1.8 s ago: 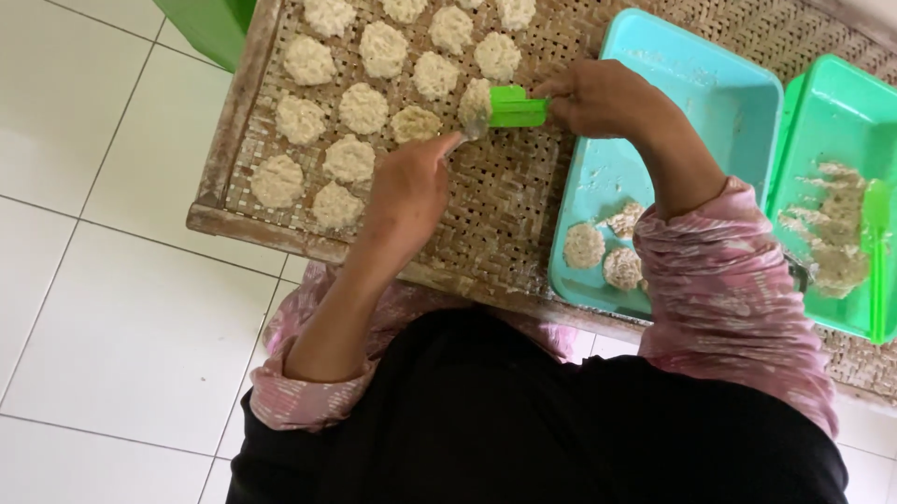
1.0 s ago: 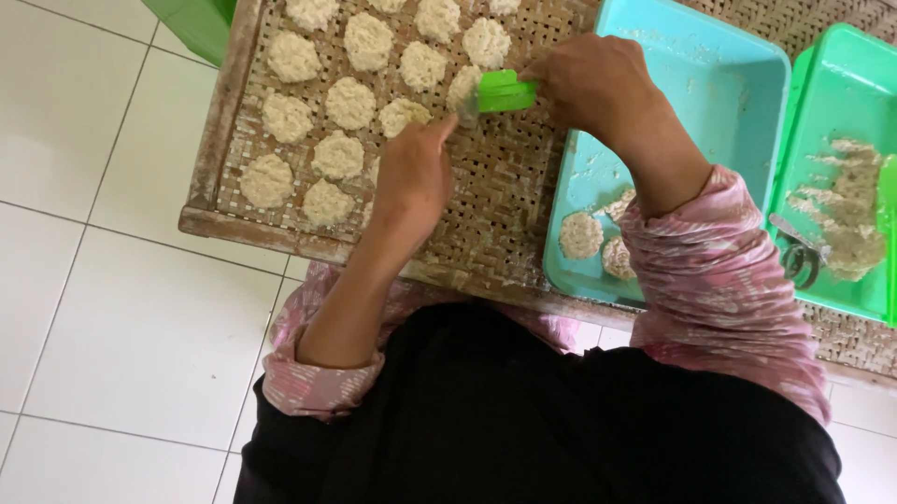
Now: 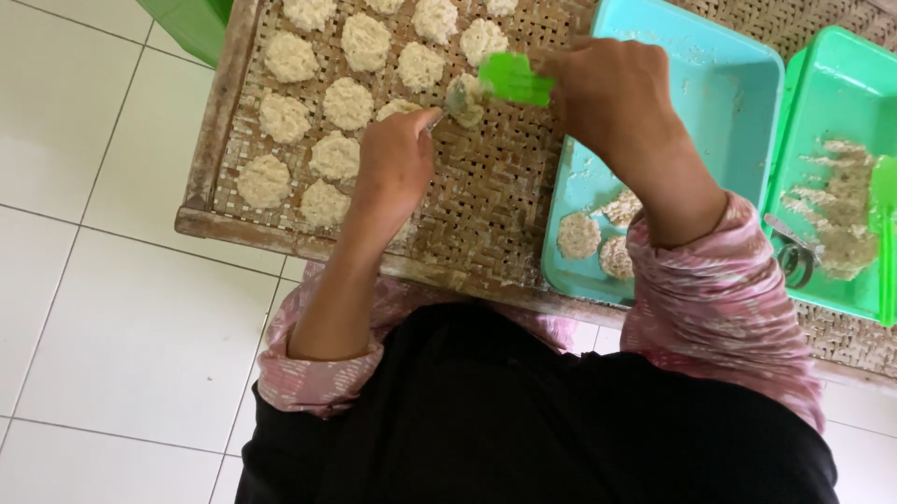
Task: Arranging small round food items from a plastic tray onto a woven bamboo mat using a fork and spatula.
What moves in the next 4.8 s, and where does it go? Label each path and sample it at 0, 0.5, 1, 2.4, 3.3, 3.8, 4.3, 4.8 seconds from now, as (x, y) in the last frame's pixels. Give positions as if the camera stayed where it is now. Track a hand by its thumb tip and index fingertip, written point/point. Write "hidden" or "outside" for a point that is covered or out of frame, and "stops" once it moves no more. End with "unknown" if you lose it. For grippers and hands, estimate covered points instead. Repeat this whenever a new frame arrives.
metal fork: (446, 109) (422, 107) (457, 115) (418, 119) (412, 124) (410, 119) (426, 120) (444, 122)
green plastic spatula: (519, 81) (502, 89) (509, 89) (498, 88) (496, 105) (507, 66) (522, 76) (504, 99)
left hand: (417, 137)/(441, 110) (395, 138)/(412, 105) (428, 145)/(448, 121) (396, 152)/(411, 118) (391, 153)/(405, 123) (388, 154)/(402, 119) (402, 156)/(416, 122) (418, 156)/(437, 124)
right hand: (566, 74)/(537, 61) (554, 84)/(543, 89) (555, 100)/(533, 81) (542, 103)/(522, 76) (548, 96)/(521, 88) (563, 75)/(564, 73) (571, 81)/(578, 80) (542, 104)/(536, 92)

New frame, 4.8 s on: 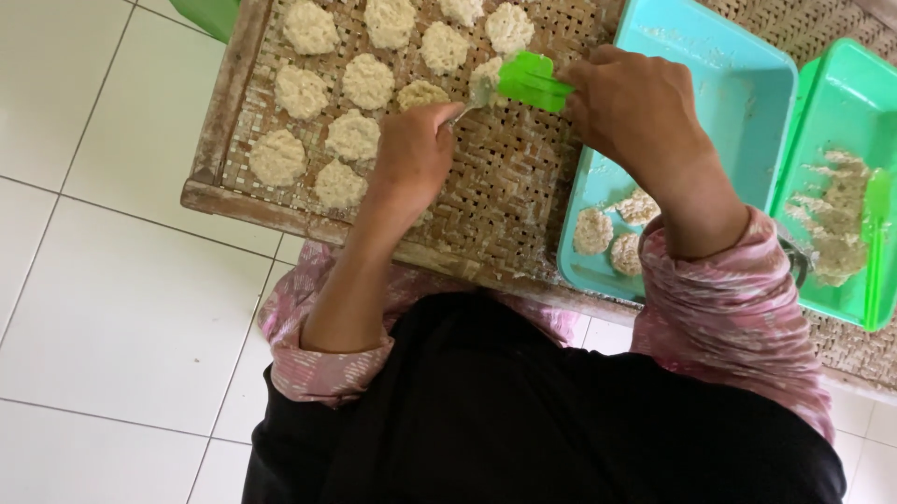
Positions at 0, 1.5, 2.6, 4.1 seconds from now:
metal fork: (471, 102) (516, 141) (557, 180) (571, 197)
green plastic spatula: (535, 83) hidden (648, 203) (655, 179)
left hand: (442, 135)/(464, 104) (482, 172)/(508, 140) (520, 204)/(548, 179) (537, 220)/(555, 200)

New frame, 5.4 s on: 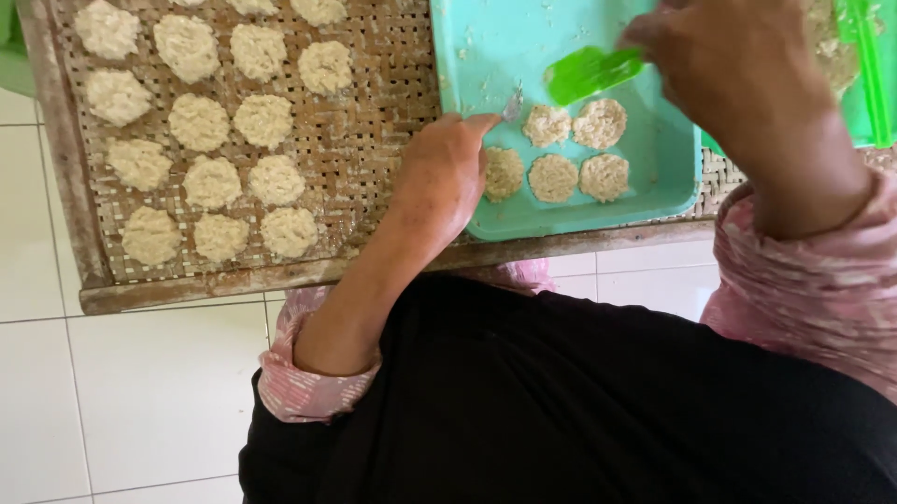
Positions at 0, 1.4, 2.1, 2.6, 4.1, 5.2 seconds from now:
metal fork: (505, 113) (342, 92) (319, 155) (322, 149) (303, 187) (292, 170)
green plastic spatula: (596, 73) (459, 77) (382, 115) (383, 117) (368, 84) (364, 101)
round pale patty: (547, 125) (389, 70) (327, 116) (325, 125) (313, 132) (324, 133)
left hand: (476, 159)/(494, 120) (311, 141)/(328, 90) (292, 195)/(316, 151) (294, 188)/(317, 148) (281, 229)/(297, 189) (270, 213)/(282, 175)
right hand: (668, 32)/(637, 41) (517, 92)/(492, 60) (417, 110)/(433, 108) (423, 106)/(442, 108) (421, 71)/(394, 58) (415, 82)/(387, 75)

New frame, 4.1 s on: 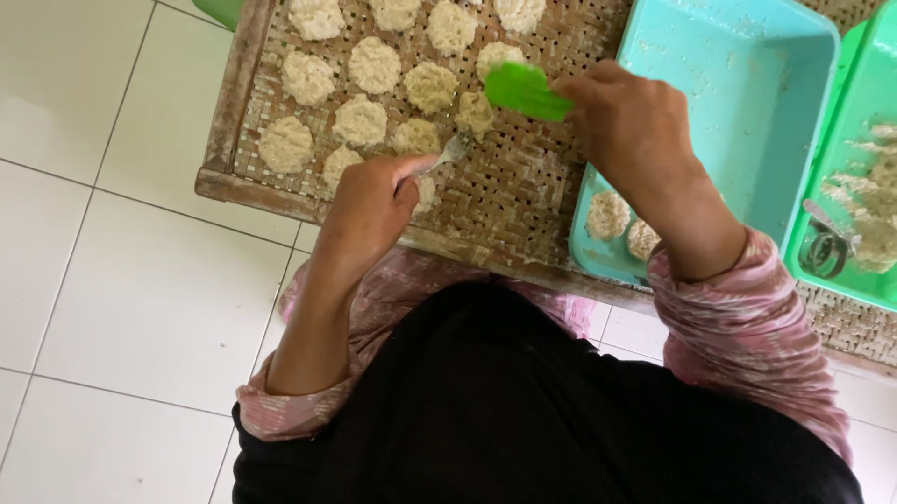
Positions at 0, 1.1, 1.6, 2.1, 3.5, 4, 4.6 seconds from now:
metal fork: (443, 157) (434, 139) (419, 139) (436, 136) (567, 186) (571, 188) (578, 188)
green plastic spatula: (531, 92) (525, 105) (516, 110) (539, 97) (732, 208) (718, 182) (752, 209)
left hand: (410, 185)/(435, 157) (400, 168)/(422, 140) (389, 170)/(407, 140) (405, 168)/(428, 134) (521, 217)/(550, 186) (525, 215)/(553, 188) (534, 216)/(565, 188)
right hand: (583, 98)/(565, 80) (578, 106)/(556, 91) (569, 112)/(549, 100) (590, 114)/(569, 87) (783, 221)/(777, 205) (785, 195)/(770, 185) (814, 197)/(793, 190)

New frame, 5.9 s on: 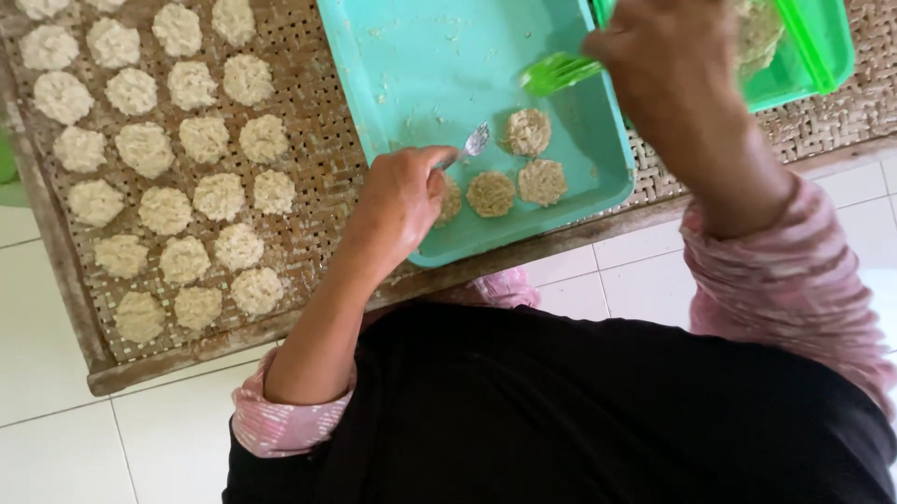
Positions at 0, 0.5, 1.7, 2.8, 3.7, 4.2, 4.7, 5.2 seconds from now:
metal fork: (467, 150) (476, 142) (465, 137) (289, 243) (288, 299) (284, 282) (287, 296) (278, 285)
green plastic spatula: (562, 71) (605, 60) (587, 92) (441, 173) (343, 258) (341, 254) (319, 241) (319, 226)
round pale patty: (527, 132) (527, 132) (540, 109) (365, 171) (287, 255) (292, 254) (283, 256) (281, 254)
left hand: (437, 184)/(455, 153) (446, 183)/(462, 147) (439, 166)/(455, 142) (275, 301)/(269, 252) (274, 347)/(286, 304) (272, 329)/(285, 288) (274, 335)/(282, 293) (261, 334)/(262, 296)
right hand: (619, 29)/(595, 45) (674, 24)/(644, 16) (627, 78)/(615, 71) (488, 191)/(459, 162) (385, 282)/(361, 257) (390, 273)/(363, 251) (373, 261)/(343, 245) (379, 252)/(348, 228)

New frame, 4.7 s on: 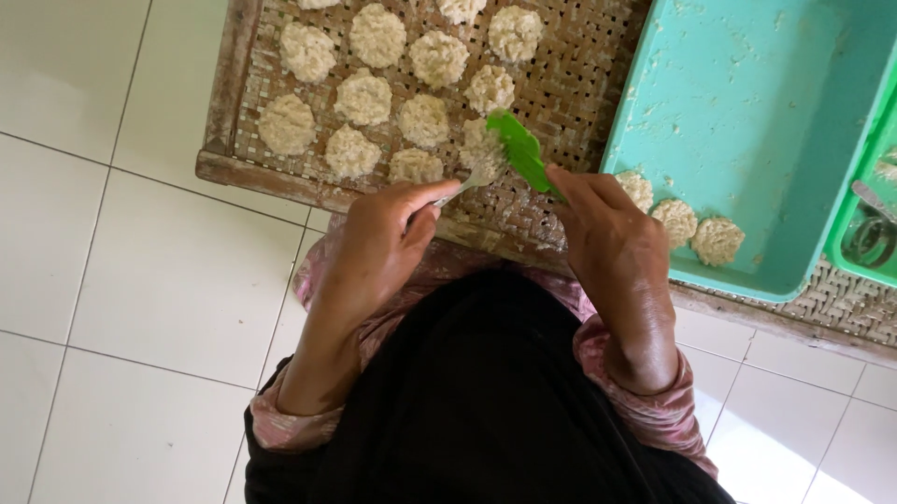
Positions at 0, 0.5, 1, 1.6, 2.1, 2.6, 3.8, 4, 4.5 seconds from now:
metal fork: (464, 186) (460, 170) (439, 170) (444, 163) (455, 174) (427, 197) (440, 183) (454, 197) (458, 192)
green plastic spatula: (524, 154) (547, 140) (532, 143) (546, 174) (530, 161) (522, 162) (551, 184) (540, 180) (521, 151)
left hand: (431, 215)/(460, 180) (417, 206)/(436, 171) (404, 207)/(435, 177) (402, 199)/(433, 169) (416, 207)/(445, 176) (390, 230)/(422, 204) (405, 223)/(423, 188) (419, 233)/(439, 200) (424, 225)/(443, 193)
right hand: (560, 203)/(545, 171) (585, 199)/(576, 159) (580, 195)/(560, 164) (593, 217)/(576, 185) (575, 204)/(560, 174) (572, 205)/(554, 177) (591, 236)/(583, 201) (578, 231)/(570, 194) (573, 198)/(555, 177)

